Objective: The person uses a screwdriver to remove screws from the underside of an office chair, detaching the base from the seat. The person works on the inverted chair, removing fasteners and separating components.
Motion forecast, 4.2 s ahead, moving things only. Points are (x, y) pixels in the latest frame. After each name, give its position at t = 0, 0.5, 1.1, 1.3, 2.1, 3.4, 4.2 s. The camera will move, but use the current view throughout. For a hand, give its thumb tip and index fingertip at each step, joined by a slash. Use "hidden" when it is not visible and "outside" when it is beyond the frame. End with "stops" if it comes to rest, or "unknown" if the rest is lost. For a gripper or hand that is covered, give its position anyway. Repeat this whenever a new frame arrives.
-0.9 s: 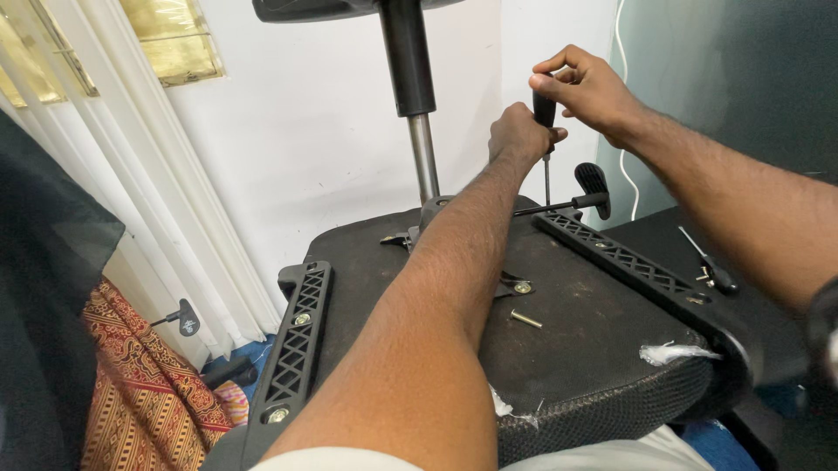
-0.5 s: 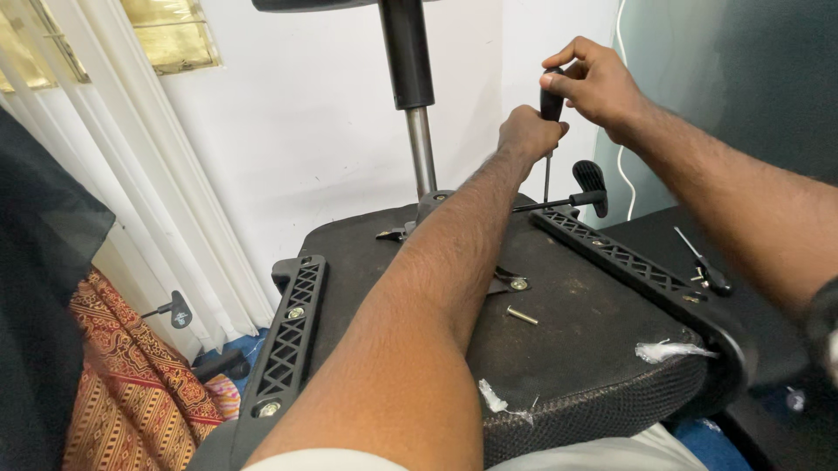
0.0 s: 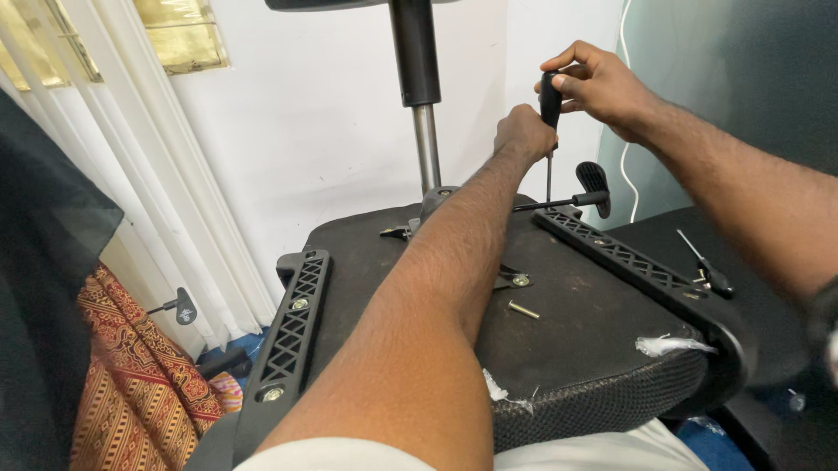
left hand: (552, 138)/(540, 133) (559, 135)/(546, 136) (555, 136)/(541, 136) (554, 133)/(540, 136) (555, 137)/(557, 144) (575, 130)/(555, 138) (577, 136)/(559, 145)
right hand: (556, 80)/(547, 71) (548, 83)/(549, 70) (534, 91)/(543, 70) (523, 92)/(540, 74) (565, 79)/(558, 68) (556, 80)/(550, 70) (558, 84)/(562, 68)

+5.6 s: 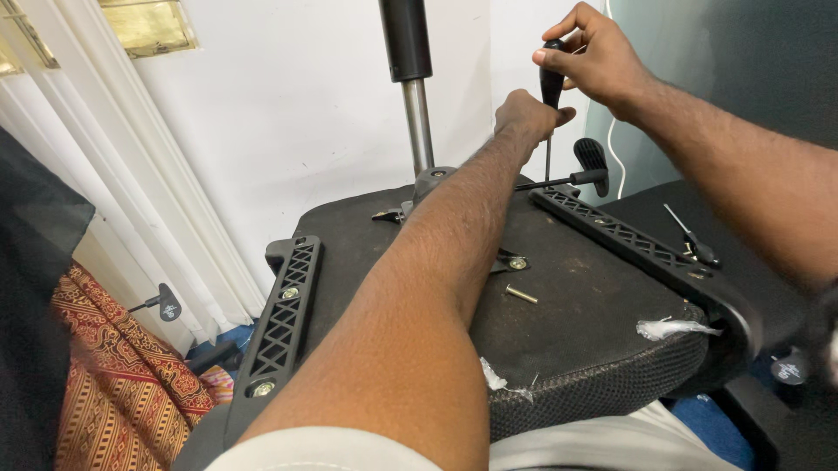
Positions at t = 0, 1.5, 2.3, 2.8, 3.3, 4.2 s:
left hand: (570, 113)/(545, 120) (559, 115)/(549, 120) (565, 116)/(543, 122) (561, 118)/(545, 124) (552, 113)/(546, 118) (557, 112)/(544, 119)

